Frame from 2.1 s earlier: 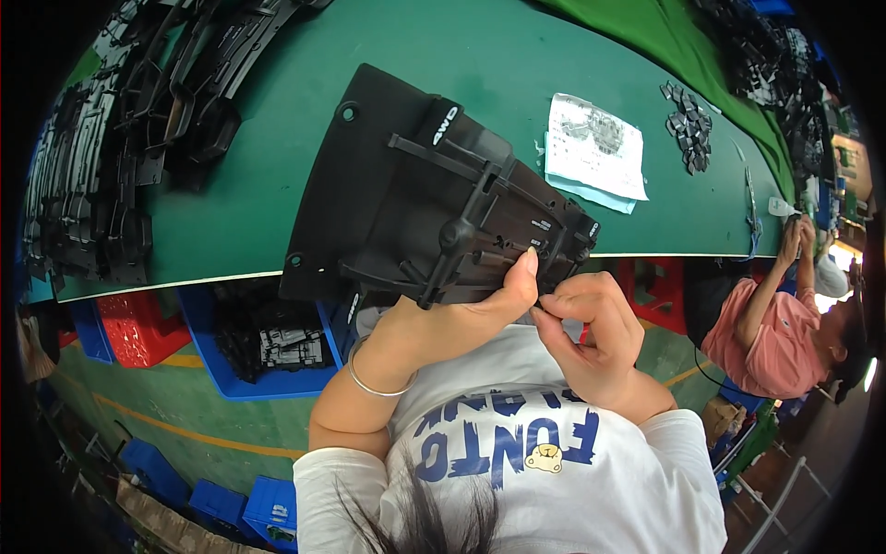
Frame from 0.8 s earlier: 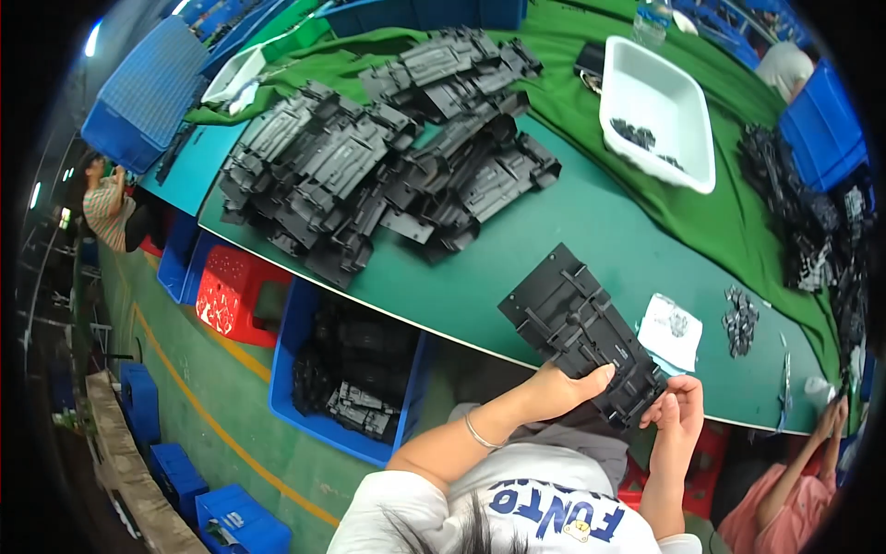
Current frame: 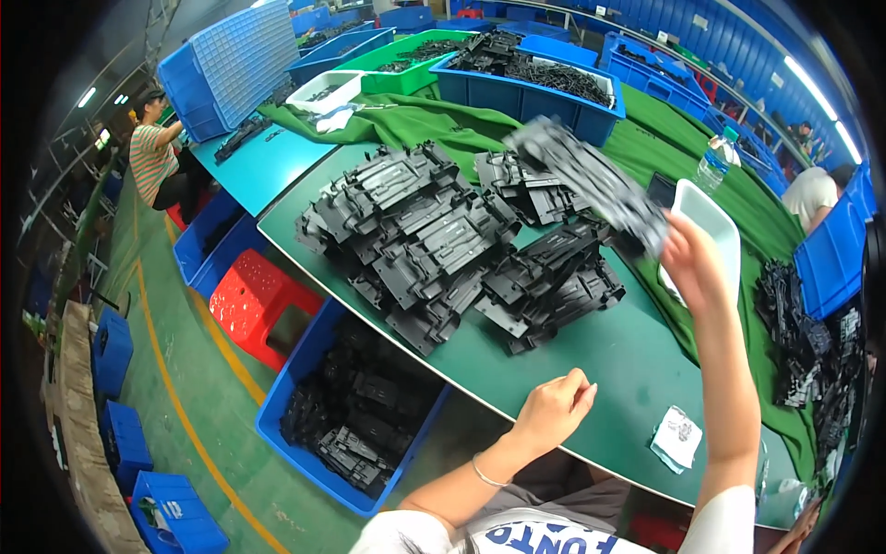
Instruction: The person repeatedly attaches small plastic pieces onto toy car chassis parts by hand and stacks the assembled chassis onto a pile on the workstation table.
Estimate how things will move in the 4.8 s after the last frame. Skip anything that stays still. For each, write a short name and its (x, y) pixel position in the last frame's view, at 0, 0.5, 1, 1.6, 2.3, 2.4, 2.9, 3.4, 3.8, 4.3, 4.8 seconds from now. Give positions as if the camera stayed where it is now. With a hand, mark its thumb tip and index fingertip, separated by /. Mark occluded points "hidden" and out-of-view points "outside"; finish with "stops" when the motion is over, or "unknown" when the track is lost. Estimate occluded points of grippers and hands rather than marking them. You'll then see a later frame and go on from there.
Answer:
black toy car chassis: (588, 180) (529, 158) hidden hidden hidden hidden hidden hidden hidden hidden hidden
black toy car chassis: hidden hidden hidden (800, 336) (808, 401) (820, 390) (606, 424) (607, 408) stops
small black plastic piece: hidden hidden hidden hidden hidden hidden hidden hidden (727, 436) (703, 426) (676, 430)
left hand: (595, 392)/(582, 393) (578, 385)/(568, 393) (556, 370)/(549, 383) (540, 364)/(530, 378) (568, 373)/(558, 383) (576, 379)/(565, 389) (622, 455)/(626, 437) (622, 434)/(629, 416) (623, 436)/(624, 416) (627, 434)/(628, 421) (628, 438)/(629, 429)
right hand: (671, 217)/(661, 217) (572, 141)/(566, 143) (781, 396)/(784, 397) (804, 348)/(799, 369) (817, 385)/(815, 390) (827, 391)/(825, 388) (696, 436)/(697, 420) (716, 429)/(721, 423) (740, 420)/(739, 417) (708, 433)/(711, 426) (679, 437)/(682, 427)

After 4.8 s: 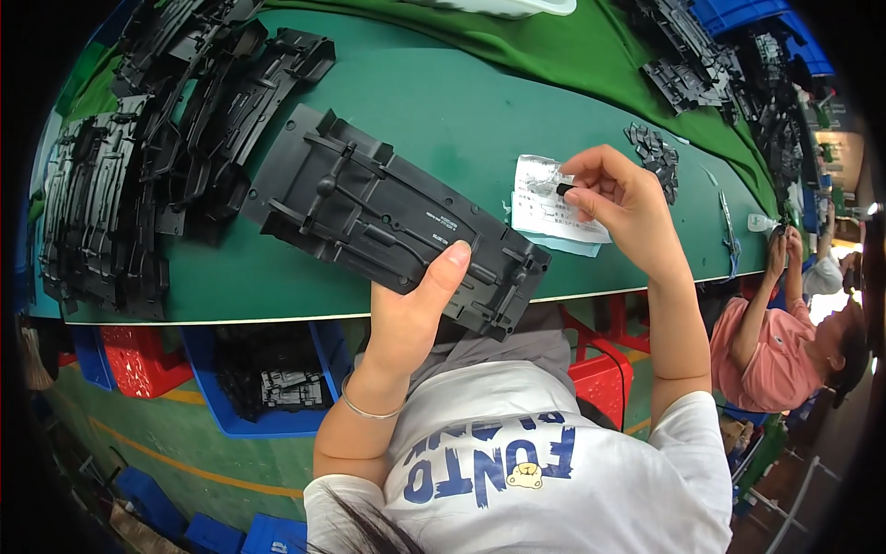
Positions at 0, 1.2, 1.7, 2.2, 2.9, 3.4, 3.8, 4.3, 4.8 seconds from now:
black toy car chassis: (395, 219) (394, 216) (391, 217) (389, 242) (388, 253) (391, 257) (392, 257) (390, 253) (388, 244)
small black plastic piece: (563, 188) hidden (572, 207) (525, 249) stops
left hand: (462, 249)/(460, 230) (467, 247)/(468, 238) (467, 244)/(465, 233) (484, 266)/(484, 259) (488, 274)/(487, 260) (489, 274)/(488, 260) (492, 275)/(490, 258) (471, 268)/(468, 259) (470, 265)/(463, 257)

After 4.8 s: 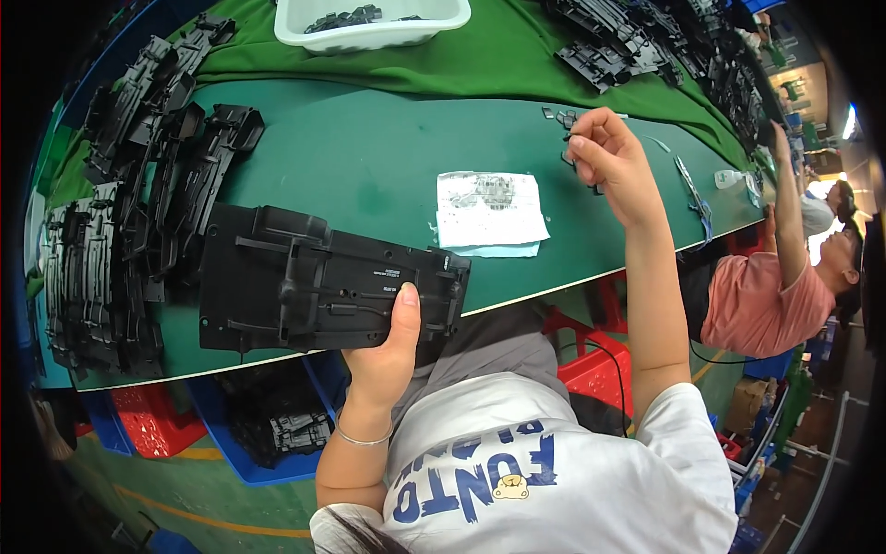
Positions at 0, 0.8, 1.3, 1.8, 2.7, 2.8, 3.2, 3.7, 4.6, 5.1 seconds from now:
small black plastic piece: (458, 263) (462, 263) (461, 263) (460, 264) (441, 257) stops
small black plastic piece: (569, 137) (486, 189) (483, 190) (500, 213) (434, 340) (434, 339) (431, 340) (433, 341) hidden hidden
left hand: (410, 290)/(403, 283) (420, 288)/(417, 283) stops
right hand: (572, 146)/(580, 140) (503, 192)/(494, 180) (500, 194)/(490, 181) (514, 226)/(509, 209) (444, 350)/(446, 334) (444, 350)/(446, 334) (440, 353)/(445, 337) (449, 358)/(456, 333) (442, 336)/(459, 335) (442, 331)/(459, 332)

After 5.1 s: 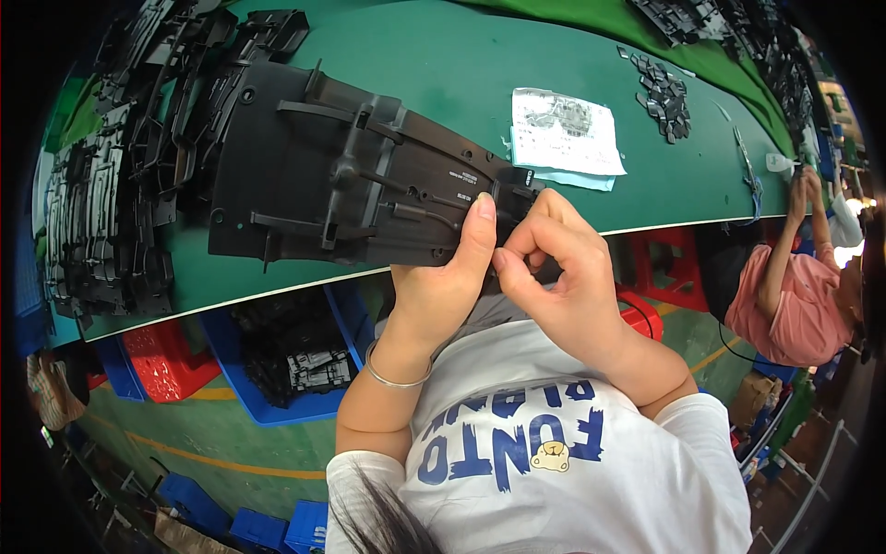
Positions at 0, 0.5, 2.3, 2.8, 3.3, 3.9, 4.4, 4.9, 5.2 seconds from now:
black toy car chassis: (381, 177) (380, 174) outside outside outside stops
black toy car chassis: hidden hidden outside outside outside outside outside (495, 135) (341, 115)
left hand: (486, 205)/(485, 201) (485, 198)/(489, 203) (372, 201)/(473, 154) (453, 186)/(487, 171) (450, 195)/(469, 181) (439, 185)/(446, 175) (404, 185)/(444, 176) (470, 200)/(495, 175) (415, 174)/(439, 128)
right hand: (502, 260)/(522, 263) (506, 267)/(522, 270) (623, 40)/(572, 10) outside outside (650, 2)/outside (711, 67)/(716, 15) (601, 53)/outside (663, 137)/(664, 103)

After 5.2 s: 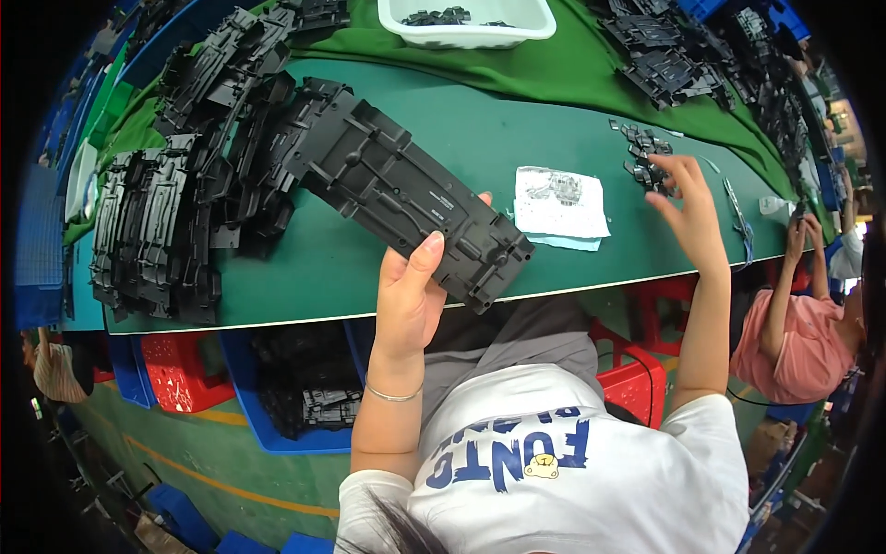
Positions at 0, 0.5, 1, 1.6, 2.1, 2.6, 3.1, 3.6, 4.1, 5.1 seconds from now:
black toy car chassis: (404, 197) (437, 194) (419, 210) (474, 186) (412, 222) (422, 208) (435, 203) (435, 202) (436, 202) (407, 199)
small black plastic piece: hidden hidden (675, 165) (602, 199) (592, 195) (581, 192) (555, 187) (553, 186) (553, 185) (524, 258)
left hand: (440, 232)/(460, 196) (450, 233)/(471, 204) (463, 240)/(481, 210) (459, 244)/(473, 209) (487, 227)/(496, 197) (457, 246)/(470, 217) (462, 242)/(473, 218) (462, 243)/(472, 222) (464, 243)/(474, 222) (460, 257)/(464, 256)
right hand: (652, 196)/(651, 165) (656, 181)/(659, 172) (672, 174)/(671, 167) (609, 200)/(607, 188) (622, 181)/(618, 175) (594, 195)/(590, 186) (571, 193)/(565, 179) (569, 188)/(558, 178) (571, 195)/(563, 181) (529, 276)/(537, 253)

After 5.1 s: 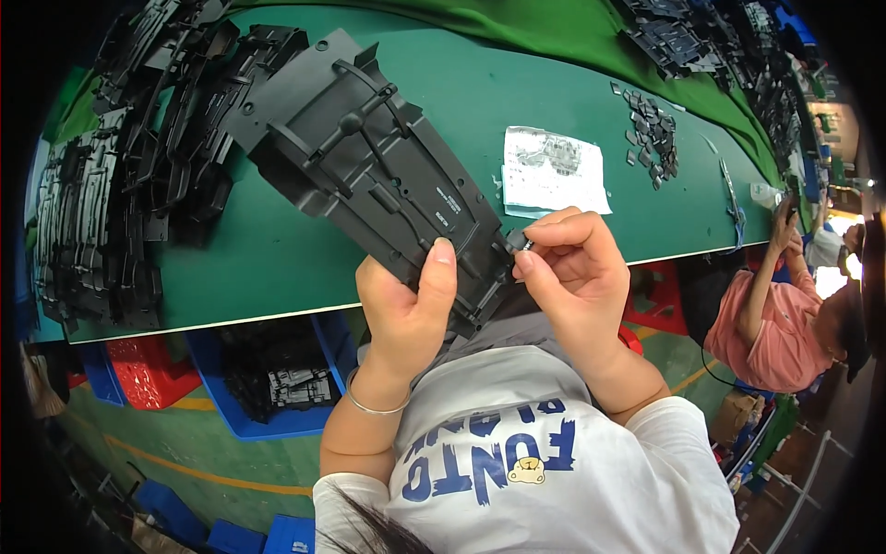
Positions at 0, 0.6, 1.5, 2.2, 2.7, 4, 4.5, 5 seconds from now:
black toy car chassis: (381, 177) (382, 188) (380, 186) (383, 189) hidden (386, 187) (366, 185) (351, 184)
small black plastic piece: (519, 242) (515, 245) (513, 248) (515, 256) hidden (512, 244) (523, 237) (498, 193)
small black plastic piece: hidden hidden hidden hidden (631, 155) (546, 153) (568, 224) (474, 284)
left hand: (442, 241)/(446, 239) (457, 256)/(456, 248) (459, 259)/(459, 246) (440, 259)/(441, 244) unknown
right hand: (523, 263)/(535, 237) (517, 261)/(528, 244) (514, 260)/(526, 242) (639, 173)/(642, 169) (628, 166)/(637, 155) (560, 161)/(557, 150) (572, 236)/(585, 213) (488, 305)/(490, 283)

